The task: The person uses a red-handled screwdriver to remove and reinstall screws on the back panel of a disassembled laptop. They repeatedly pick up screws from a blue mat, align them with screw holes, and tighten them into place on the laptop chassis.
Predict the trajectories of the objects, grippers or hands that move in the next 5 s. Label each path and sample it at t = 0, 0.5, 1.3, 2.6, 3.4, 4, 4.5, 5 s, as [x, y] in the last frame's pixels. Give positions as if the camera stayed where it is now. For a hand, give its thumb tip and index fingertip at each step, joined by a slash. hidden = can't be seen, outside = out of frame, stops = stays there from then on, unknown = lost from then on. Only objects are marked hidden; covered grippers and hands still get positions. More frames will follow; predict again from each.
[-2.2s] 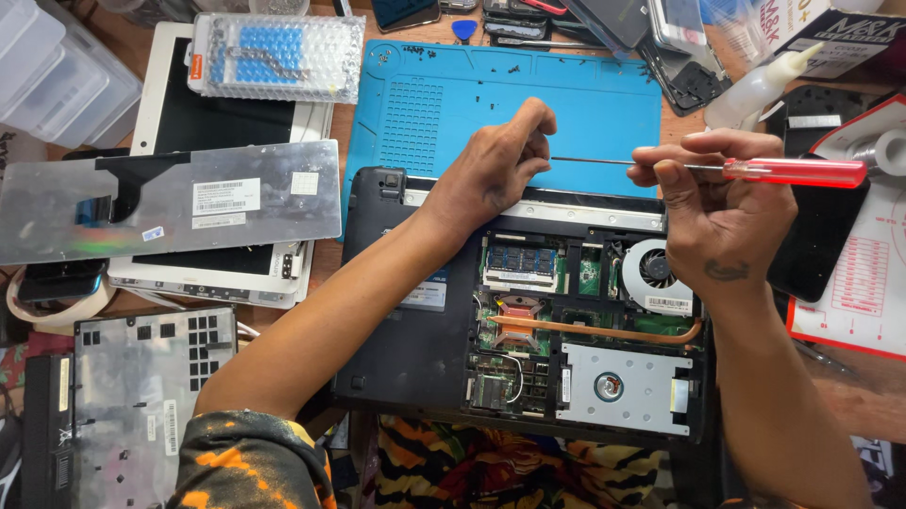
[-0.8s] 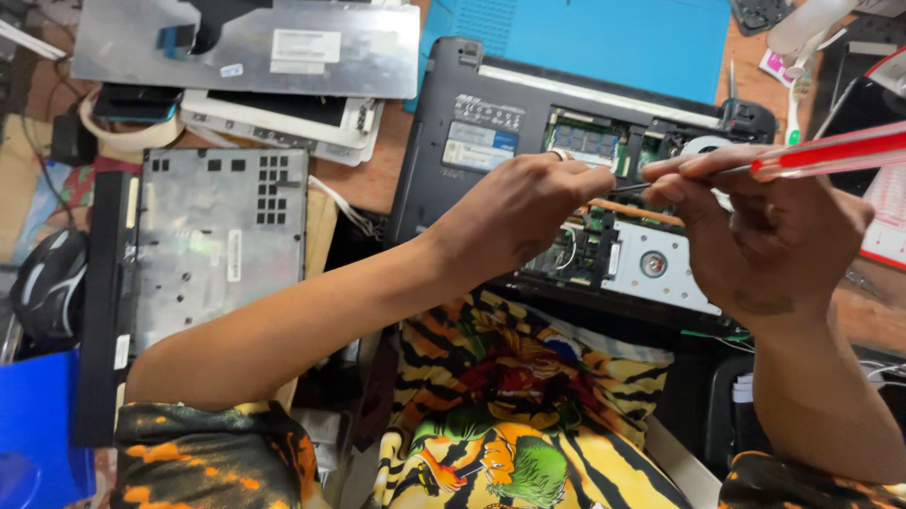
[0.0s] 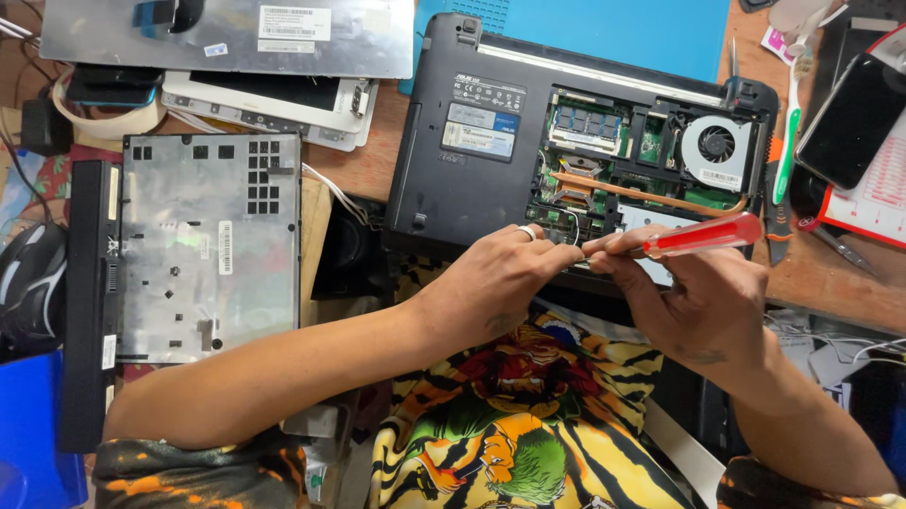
red-handled screwdriver: [672, 243] [664, 253] [637, 248] [635, 280] [661, 282] [682, 283] outside outside
left hand: [522, 286]/[577, 246] [523, 298]/[581, 240] [583, 241]/[599, 200] [698, 328]/[696, 260] [663, 347]/[730, 295] [708, 312]/[708, 284] [590, 127]/[598, 116] [561, 131]/[571, 118]
right hand: [605, 253]/[615, 241] [604, 258]/[613, 248] [588, 264]/[597, 253] [597, 291]/[606, 258] [608, 287]/[610, 261] [625, 288]/[620, 272] [770, 188]/[794, 172] outside

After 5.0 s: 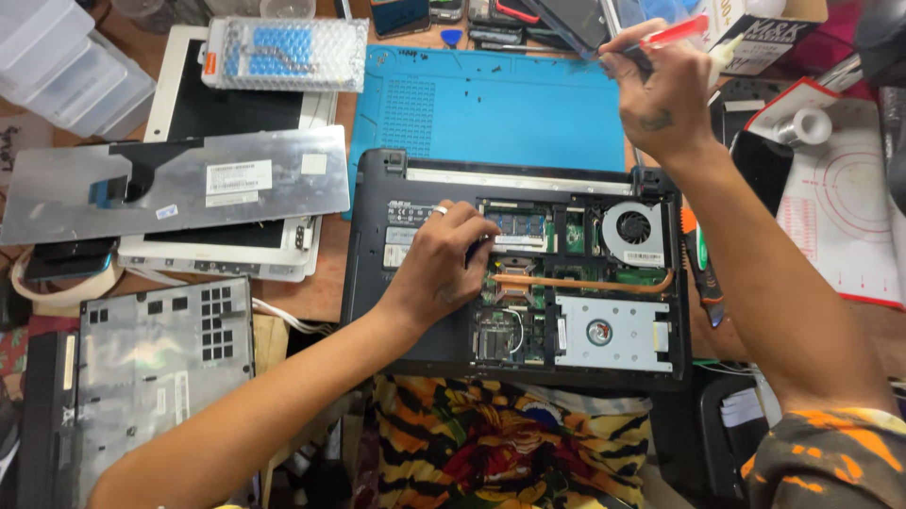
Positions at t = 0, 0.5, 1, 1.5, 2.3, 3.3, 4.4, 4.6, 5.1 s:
red-handled screwdriver: [660, 38] [625, 22] [687, 43] [738, 91] [820, 169] [717, 364] [726, 366] [742, 371] [726, 367]
small black screw: hidden hidden [606, 74] [572, 110] hidden hidden hidden hidden hidden
left hand: [487, 245]/[493, 234] [486, 241]/[491, 231] [500, 188]/[499, 175] [570, 134]/[555, 105] [616, 208]/[608, 212] [574, 398]/[613, 365] [566, 375]/[605, 354] [588, 385]/[602, 360] [546, 367]/[549, 358]
right hand: [613, 56]/[611, 56] [587, 40]/[587, 40] [625, 56]/[626, 54] [651, 99]/[657, 100] [721, 204]/[729, 199] [654, 365]/[664, 362] [657, 368]/[667, 362] [660, 367]/[673, 364] [626, 354]/[637, 353]

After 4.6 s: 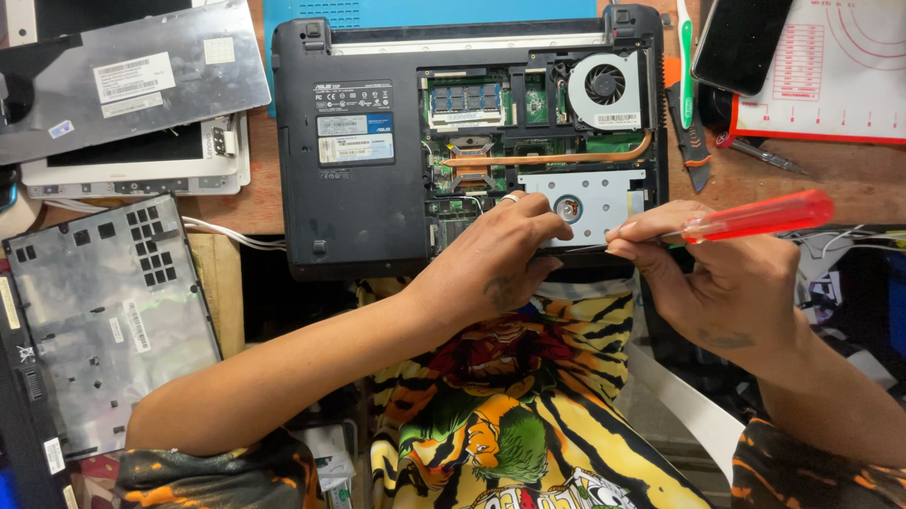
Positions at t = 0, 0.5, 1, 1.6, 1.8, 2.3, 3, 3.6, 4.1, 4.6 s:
red-handled screwdriver: [711, 225] [681, 216] [486, 204] [474, 199] [477, 210] [497, 238] [502, 251] hidden hidden [496, 253]
left hand: [551, 267]/[564, 239] [501, 253]/[502, 243] [423, 273]/[425, 264] [403, 283]/[427, 264] [403, 277]/[423, 262] [389, 277]/[375, 236] [469, 317]/[445, 240] [469, 337]/[481, 301] [444, 339]/[477, 301] [409, 270]/[382, 244]
right hand: [621, 236]/[633, 229] [572, 221]/[581, 217] [443, 244]/[437, 235] [441, 243]/[432, 235] [446, 247]/[434, 239] [443, 264]/[442, 247] [471, 272]/[471, 254] [455, 276]/[436, 237] [491, 295]/[473, 262] [463, 284]/[452, 264]

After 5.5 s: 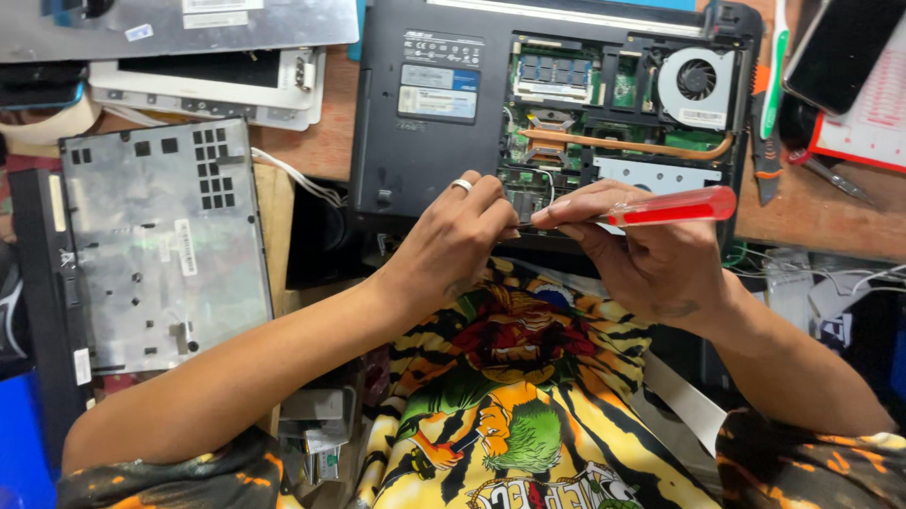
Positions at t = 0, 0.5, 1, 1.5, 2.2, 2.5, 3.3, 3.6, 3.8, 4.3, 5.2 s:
red-handled screwdriver: [640, 212] outside outside outside [838, 235] [829, 238] [765, 256] [763, 252] [767, 256] [791, 262] hidden
left hand: [501, 234]/[504, 225] [598, 235]/[602, 224] [668, 249]/[693, 223] [690, 246]/[715, 225] [614, 257]/[695, 216] [605, 270]/[689, 213] [656, 266]/[685, 254] [683, 254]/[713, 249] [661, 267]/[727, 248] [694, 259]/[729, 256] [676, 263]/[692, 263]
right hand: [565, 223]/[556, 215] [744, 243]/[767, 214] [798, 246]/[822, 220] [828, 252]/[872, 231] [736, 232]/[763, 221] [727, 236]/[752, 229] [735, 255]/[743, 241] [713, 262]/[743, 242] [728, 260]/[746, 244] [895, 336]/outside [851, 286]/[858, 259]

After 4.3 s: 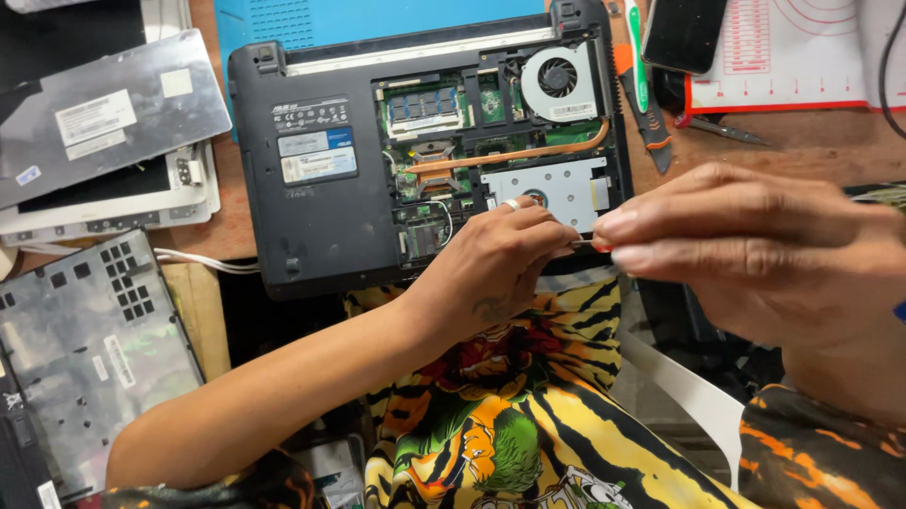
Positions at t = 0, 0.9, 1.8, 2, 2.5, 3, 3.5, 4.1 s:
red-handled screwdriver: [600, 242] hidden outside outside outside outside outside outside
left hand: [551, 253]/[575, 243] [542, 260]/[552, 257] [396, 85]/[403, 63] [395, 89]/[403, 69] [397, 90]/[404, 74] [395, 95]/[401, 76] [373, 55]/[368, 43] outside
right hand: [663, 296]/[650, 247] [629, 256]/[600, 237] outside outside outside outside outside outside

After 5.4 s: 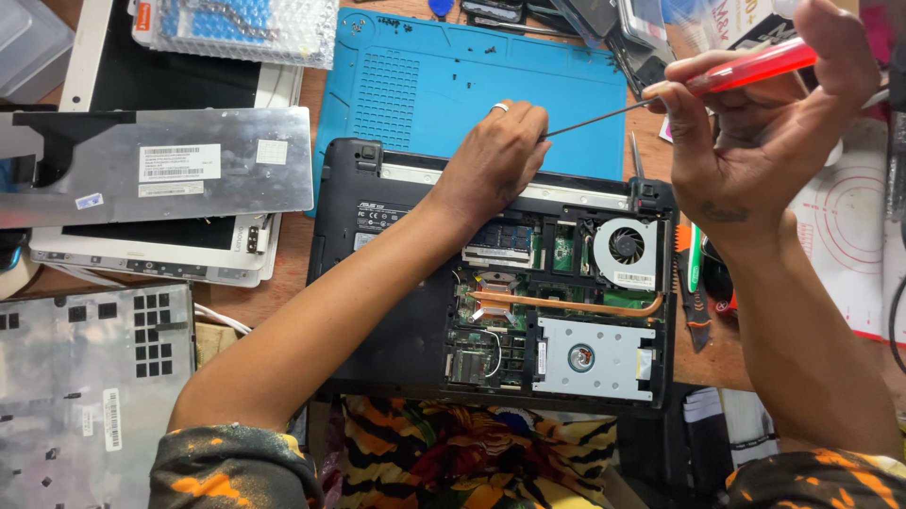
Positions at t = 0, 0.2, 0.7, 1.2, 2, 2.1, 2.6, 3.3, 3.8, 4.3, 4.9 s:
red-handled screwdriver: [715, 79] [718, 80] [743, 77] [815, 146] [894, 430] [870, 419] [845, 418] [829, 415] [818, 422] [791, 408] [835, 446]
left hand: [546, 144]/[534, 139] [546, 145]/[535, 139] [557, 146]/[544, 143] [620, 177]/[601, 175] [693, 393]/[697, 385] [674, 394]/[687, 390] [641, 390]/[685, 385] [664, 379]/[728, 372] [727, 413]/[746, 407] [713, 410]/[731, 407] [726, 410]/[743, 411]
right hand: [667, 101]/[800, 30] [673, 99]/[803, 38] [690, 99]/[837, 29] [751, 160]/[904, 99] [798, 416]/[841, 412] [784, 413]/[811, 409] [772, 409]/[814, 410] [766, 406]/[785, 409] [747, 421]/[757, 392] [756, 441]/[768, 414] [837, 457]/[879, 439]

